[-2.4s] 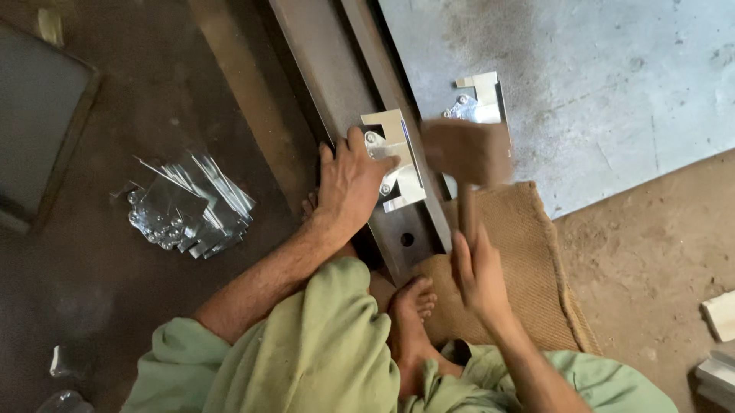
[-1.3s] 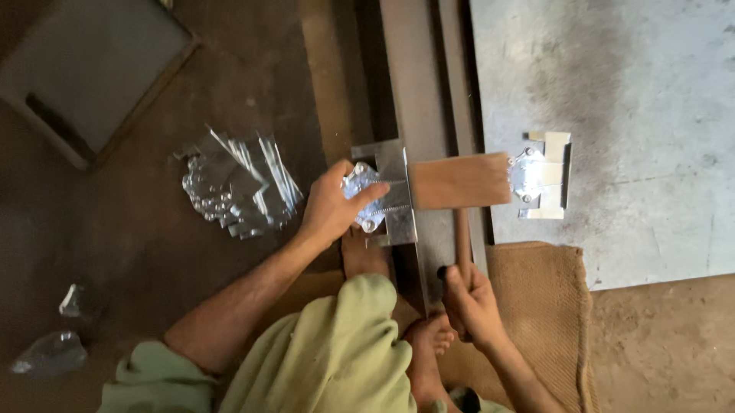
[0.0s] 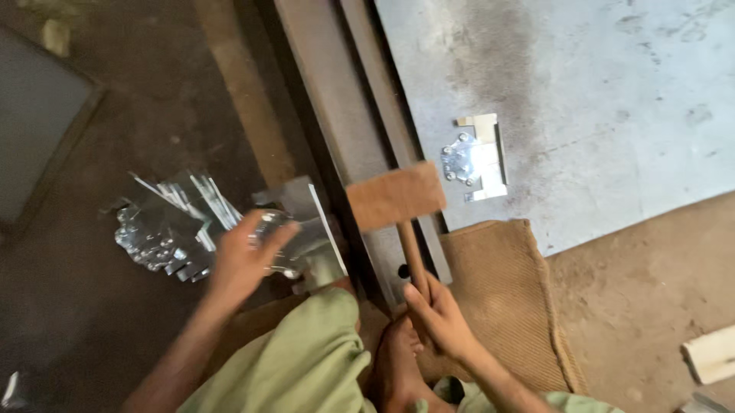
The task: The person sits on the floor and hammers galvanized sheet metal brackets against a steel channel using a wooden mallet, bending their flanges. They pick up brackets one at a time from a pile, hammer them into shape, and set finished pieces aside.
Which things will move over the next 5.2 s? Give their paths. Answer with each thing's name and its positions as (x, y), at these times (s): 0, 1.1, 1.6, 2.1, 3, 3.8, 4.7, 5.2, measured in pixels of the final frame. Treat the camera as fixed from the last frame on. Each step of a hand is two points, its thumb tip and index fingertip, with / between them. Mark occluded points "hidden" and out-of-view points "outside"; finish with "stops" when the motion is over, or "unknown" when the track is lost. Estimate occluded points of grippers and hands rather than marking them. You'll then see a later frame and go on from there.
wooden mallet: (399, 204) (449, 114) (484, 178) (490, 220) (449, 162) hidden hidden hidden
galvanized sheet metal bracket: (299, 233) (172, 226) stops
galvanized sheet metal bracket: (477, 158) (395, 190) (394, 192) (395, 194) (394, 193) hidden hidden hidden
left hand: (287, 229)/(281, 222) (373, 203)/(403, 180) (368, 200)/(398, 184) (375, 201)/(394, 190) (372, 204)/(392, 192) (381, 198)/(386, 186) (335, 201)/(316, 205) (328, 212)/(310, 219)
right hand: (413, 286)/(417, 296) (435, 211)/(444, 208) (459, 249)/(460, 261) (478, 292)/(469, 315) (461, 237)/(453, 259) (272, 251)/(276, 230) stops

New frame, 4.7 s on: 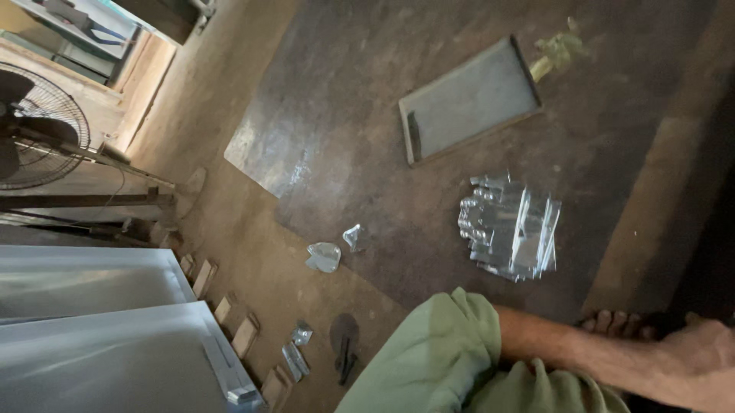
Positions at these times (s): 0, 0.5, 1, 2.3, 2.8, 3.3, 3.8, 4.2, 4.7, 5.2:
galvanized sheet metal bracket: hidden hidden hidden hidden outside outside outside (703, 314) (687, 324) (692, 328)
left hand: (709, 342)/(677, 324) (685, 343)/(648, 328) (644, 351)/(627, 324) outside outside outside outside (725, 310)/(688, 295) (702, 321)/(653, 289) (701, 329)/(652, 297)
right hand: (576, 315)/(595, 300) (575, 317)/(597, 302) (579, 322)/(593, 305) (685, 385)/(692, 376) outside outside outside outside outside outside

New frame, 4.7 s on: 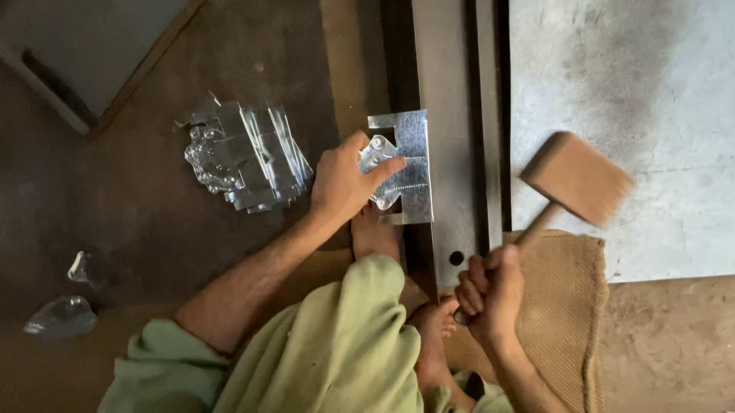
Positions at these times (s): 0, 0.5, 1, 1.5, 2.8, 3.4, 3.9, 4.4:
wooden mallet: (572, 184) (560, 180) (547, 181) (502, 207) hidden (538, 289) (538, 289) (547, 259)
galvanized sheet metal bracket: (397, 168) (401, 170) (403, 191) (395, 169) (259, 137) (427, 187) (366, 145) (388, 141)
left hand: (403, 161)/(369, 151) (404, 168)/(371, 159) (407, 186)/(377, 176) (367, 167)/(362, 151) (252, 137)/(227, 113) (398, 207)/(380, 168) (391, 163)/(387, 142) (407, 155)/(407, 138)
right hand: (500, 251)/(483, 272) (499, 254)/(484, 280) (508, 250)/(486, 273) (494, 277)/(489, 291) (497, 260)/(512, 242) (462, 205)/(474, 180) (472, 240)/(506, 206) (498, 337)/(507, 330)

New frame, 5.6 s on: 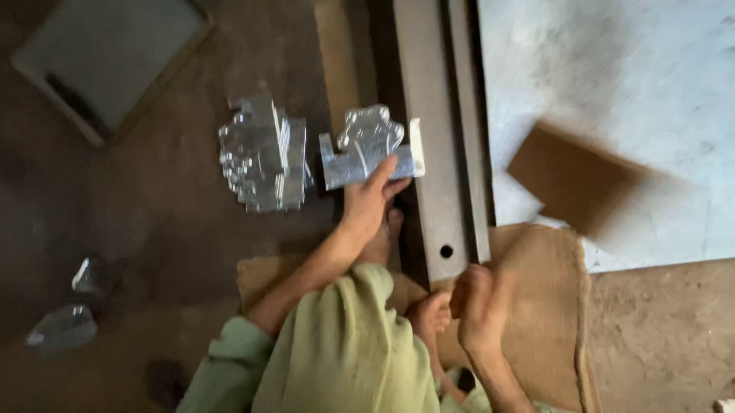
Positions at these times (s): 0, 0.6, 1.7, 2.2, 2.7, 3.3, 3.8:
wooden mallet: (574, 184) (467, 146) (470, 165) (466, 163) (541, 200) (442, 192) (561, 256)
galvanized sheet metal bracket: (371, 150) (369, 149) (386, 185) (381, 185) (409, 143) (405, 162) (421, 166)
left hand: (389, 161)/(389, 150) (389, 159)/(385, 142) (404, 160)/(406, 144) (398, 163)/(398, 149) (384, 152)/(387, 138) (389, 175)/(395, 164) (397, 169)/(400, 161)
right hand: (482, 264)/(469, 280) (473, 246)/(466, 269) (475, 278)/(473, 281) (478, 264)/(466, 283) (493, 300)/(493, 309) (455, 289)/(465, 293) (479, 257)/(489, 266)

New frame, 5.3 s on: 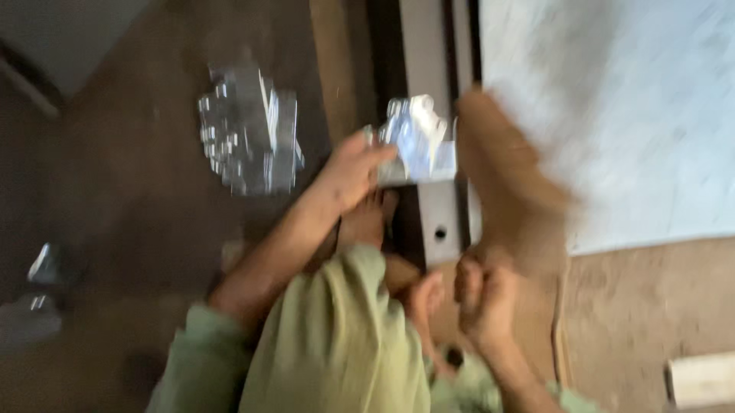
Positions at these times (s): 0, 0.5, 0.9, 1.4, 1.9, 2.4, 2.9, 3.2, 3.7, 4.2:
wooden mallet: (511, 178) (553, 156) (535, 167) (529, 170) (529, 170) (528, 176) (461, 159) (487, 174) (507, 245) (550, 236)
galvanized sheet metal bracket: (415, 143) (415, 142) (420, 170) (397, 177) (411, 157) (411, 172) (413, 174) (416, 172) (424, 201) (423, 181)
left hand: (391, 147)/(393, 139) (391, 148)/(395, 138) (394, 172)/(395, 163) (385, 167)/(381, 151) (396, 143)/(393, 112) (399, 181)/(385, 143) (404, 180)/(389, 140) (408, 180)/(387, 141) (414, 166)/(459, 151) (402, 160)/(389, 134)
right hand: (461, 249)/(462, 256) (472, 246)/(468, 255) (526, 246)/(543, 240) (405, 163)/(423, 124) (397, 179)/(417, 124) (512, 241)/(541, 240) (465, 253)/(474, 256) (471, 265)/(482, 271) (485, 323)/(490, 334) (483, 298)/(482, 295)

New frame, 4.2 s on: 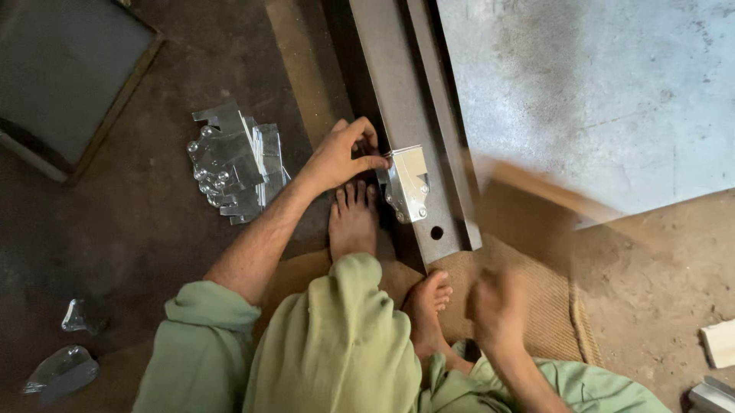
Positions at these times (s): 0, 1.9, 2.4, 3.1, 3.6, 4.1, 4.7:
wooden mallet: (540, 218) (510, 250) stops
galvanized sheet metal bracket: (405, 184) (421, 204) (586, 132) (635, 122) stops
pair of flat metal brackets: hidden hidden (236, 145) (333, 174) (420, 199) (409, 156) (403, 143)
left hand: (386, 166)/(371, 144) (424, 223)/(409, 147) (376, 196)/(366, 180) (371, 208)/(362, 186) (362, 189)/(340, 141) (375, 178)/(356, 140) (363, 171)/(336, 120)
right hand: (485, 288)/(484, 286) (463, 250)/(474, 243) (599, 141)/(619, 125) (489, 227)/(504, 202) (451, 219)/(464, 197) (451, 188)/(456, 177) (450, 172)/(465, 152)

